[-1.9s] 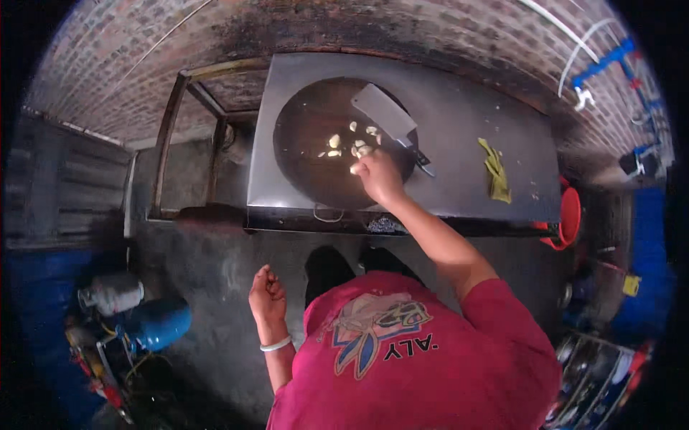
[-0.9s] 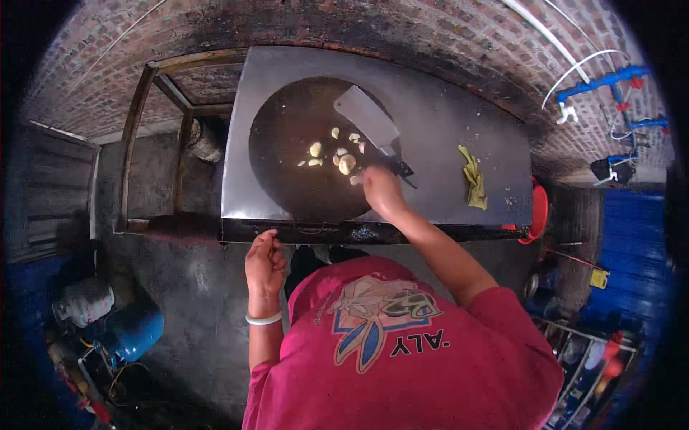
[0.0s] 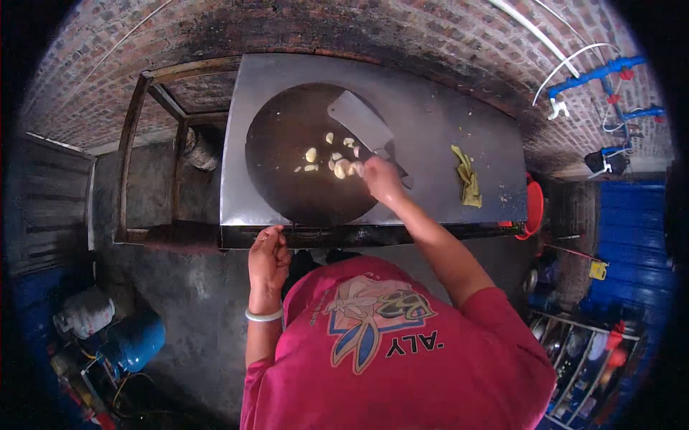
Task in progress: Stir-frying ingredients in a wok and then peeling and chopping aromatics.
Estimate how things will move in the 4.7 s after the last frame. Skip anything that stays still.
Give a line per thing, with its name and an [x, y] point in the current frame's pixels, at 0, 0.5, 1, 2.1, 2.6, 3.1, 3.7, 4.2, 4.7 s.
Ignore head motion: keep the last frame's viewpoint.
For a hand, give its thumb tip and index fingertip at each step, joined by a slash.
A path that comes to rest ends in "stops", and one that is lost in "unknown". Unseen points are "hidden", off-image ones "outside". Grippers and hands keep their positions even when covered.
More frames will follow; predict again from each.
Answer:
garlic clove: hidden hidden hidden hidden [350, 173] [335, 175] [335, 175] [336, 176] [341, 174]
pale yellow ginger slices: [341, 169] [341, 169] [341, 169] [333, 178] [331, 184] stops
left hand: [272, 229]/[278, 226] [267, 230]/[271, 227] [268, 229]/[274, 227] [288, 208]/[294, 208] [302, 209]/[305, 210] [330, 181]/[327, 176] [329, 177]/[328, 172] [328, 178]/[326, 173] [334, 178]/[335, 175]
right hand: [365, 171]/[367, 171] [363, 173]/[366, 174] [370, 169]/[374, 172] [344, 176]/[345, 175] [351, 172]/[359, 172] [340, 174]/[341, 174] [342, 174]/[342, 173] [343, 175]/[348, 176] [347, 162]/[346, 165]

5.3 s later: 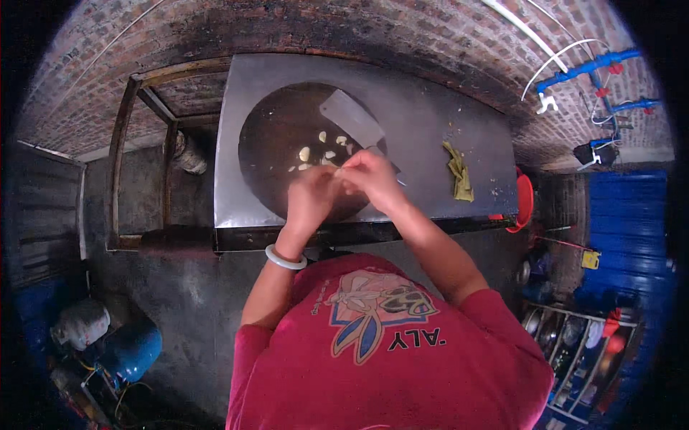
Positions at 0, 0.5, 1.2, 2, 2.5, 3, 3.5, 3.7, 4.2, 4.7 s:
garlic clove: [337, 173] [333, 175] [334, 174] [332, 182] [325, 183] [342, 172] [327, 161] hidden hidden hidden
garlic clove: hidden hidden hidden hidden hidden hidden hidden [335, 174] [318, 182] [321, 185]
left hand: [336, 179]/[333, 171] [324, 177]/[329, 175] [326, 178]/[326, 175] [317, 180]/[318, 176] [314, 182]/[316, 178] [296, 183]/[299, 177] [285, 196]/[285, 192] [287, 212]/[288, 208] [305, 193]/[309, 198] [316, 189]/[314, 190]
right hand: [341, 171]/[345, 170] [338, 173]/[343, 166] [340, 172]/[344, 169] [342, 174]/[344, 171] [327, 183]/[329, 176] [340, 176]/[340, 170] [329, 167]/[333, 162] [332, 170]/[336, 164] [324, 180]/[325, 177] [328, 187]/[327, 185]

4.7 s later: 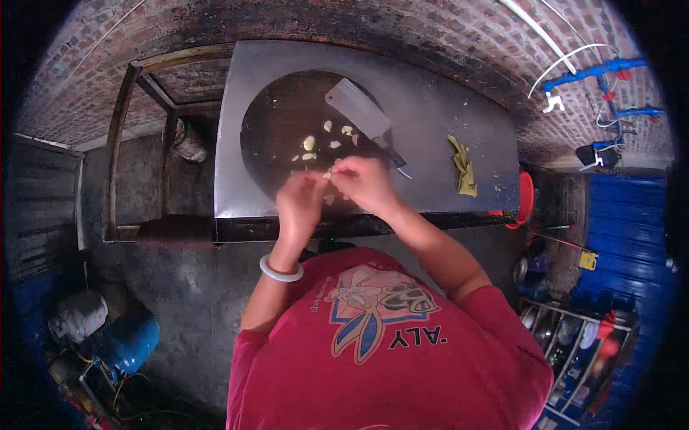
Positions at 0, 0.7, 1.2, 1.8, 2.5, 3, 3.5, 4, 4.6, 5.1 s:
steel cleaver with black handle: [363, 113] [363, 113] [363, 113] [363, 113] [363, 113] [363, 113] [367, 119] [377, 165] [397, 147] [368, 120]
garlic clove: [327, 175] [324, 173] [329, 176] [317, 181] [314, 163] [351, 169] hidden hidden hidden hidden
left hand: [322, 180]/[320, 181] [321, 177]/[323, 176] [323, 186]/[326, 182] [320, 187]/[321, 187] [308, 171]/[309, 173] [326, 207]/[327, 205] [298, 179]/[299, 180] [320, 178]/[317, 178] [352, 146]/[346, 143] [347, 151]/[344, 152]
right hand: [334, 178]/[333, 176] [330, 176]/[330, 175] [332, 175]/[332, 178] [323, 188]/[325, 185] [320, 172]/[317, 169] [350, 172]/[355, 161] [381, 166]/[383, 142] [399, 216]/[398, 193] [413, 192]/[418, 169] [382, 155]/[382, 138]

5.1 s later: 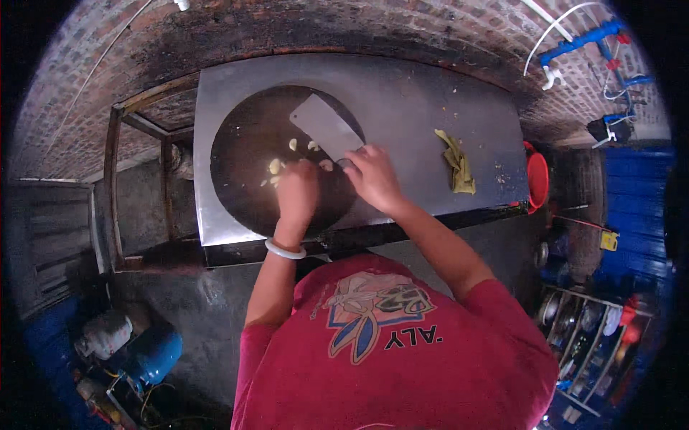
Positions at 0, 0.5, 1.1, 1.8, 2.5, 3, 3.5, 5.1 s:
pinkish garlic clove: [326, 164] [325, 172] [304, 187] [297, 188] [297, 198] hidden hidden hidden
left hand: [314, 169]/[311, 170] [326, 176]/[323, 171] [298, 191]/[295, 188] [291, 191]/[294, 191] [291, 193]/[294, 195] [261, 203]/[261, 205] [408, 229]/[419, 239] [587, 274]/[582, 284]
right hand: [352, 167]/[349, 148] [333, 172]/[332, 166] [310, 178]/[310, 182] [305, 183]/[304, 184] [302, 192]/[300, 196] [325, 183]/[321, 175] [417, 249]/[424, 240] [578, 275]/[578, 275]

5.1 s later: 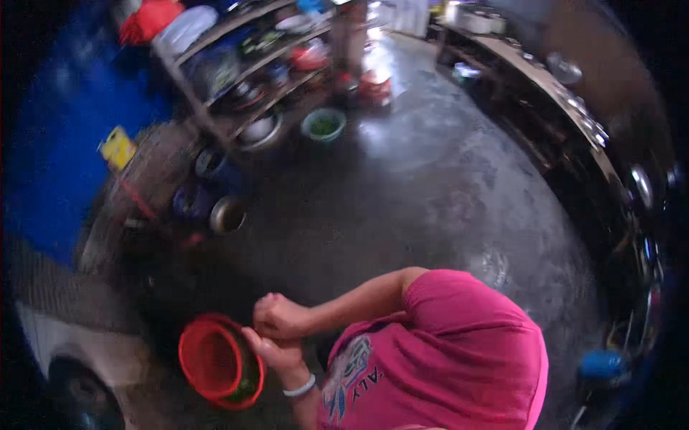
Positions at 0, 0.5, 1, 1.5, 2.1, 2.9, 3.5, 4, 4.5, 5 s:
left hand: [241, 331]/[262, 304] [151, 252]/[171, 230] [135, 244]/[141, 238] [161, 255]/[166, 263] [388, 265]/[396, 269] [527, 322]/[528, 320] [568, 429]/[568, 429] outside unknown
right hand: [265, 331]/[260, 325] [181, 243]/[177, 240] [176, 161]/[174, 157] [174, 226]/[172, 228] [237, 303]/[232, 300] [457, 427]/[456, 428] outside outside unknown

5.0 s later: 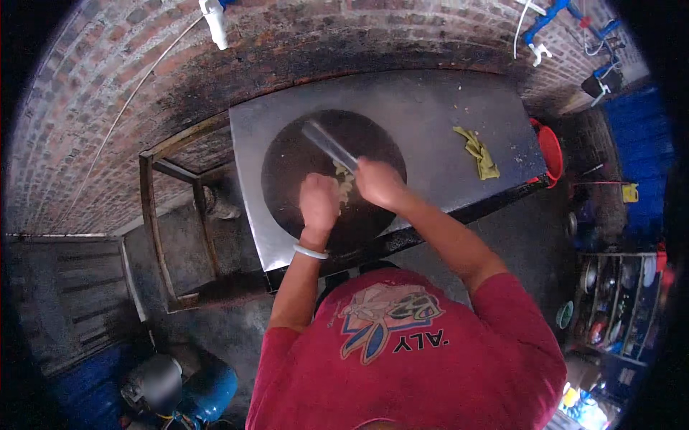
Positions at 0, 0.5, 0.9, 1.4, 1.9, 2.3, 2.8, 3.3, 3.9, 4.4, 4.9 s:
steel cleaver with black handle: [335, 149] [331, 150] [324, 164] [325, 168] [325, 172] [329, 164] [327, 167] [320, 176] [323, 177] [328, 171] [337, 165]
left hand: [335, 188]/[329, 181] [335, 188]/[333, 184] [334, 185]/[333, 184] [334, 188]/[333, 186] [330, 194]/[329, 192] [335, 192]/[333, 189] [333, 196]/[331, 195] [331, 197]/[330, 198] [331, 206]/[329, 205] [335, 194]/[333, 191] [331, 193]/[329, 190]
right hand: [360, 173]/[366, 170] [360, 172]/[361, 169] [354, 187]/[356, 181] [353, 190]/[353, 185] [354, 193]/[354, 189] [356, 187]/[357, 183] [357, 189]/[357, 186] [352, 198]/[351, 193] [354, 199]/[354, 194] [357, 193]/[358, 190] [363, 189]/[363, 185]

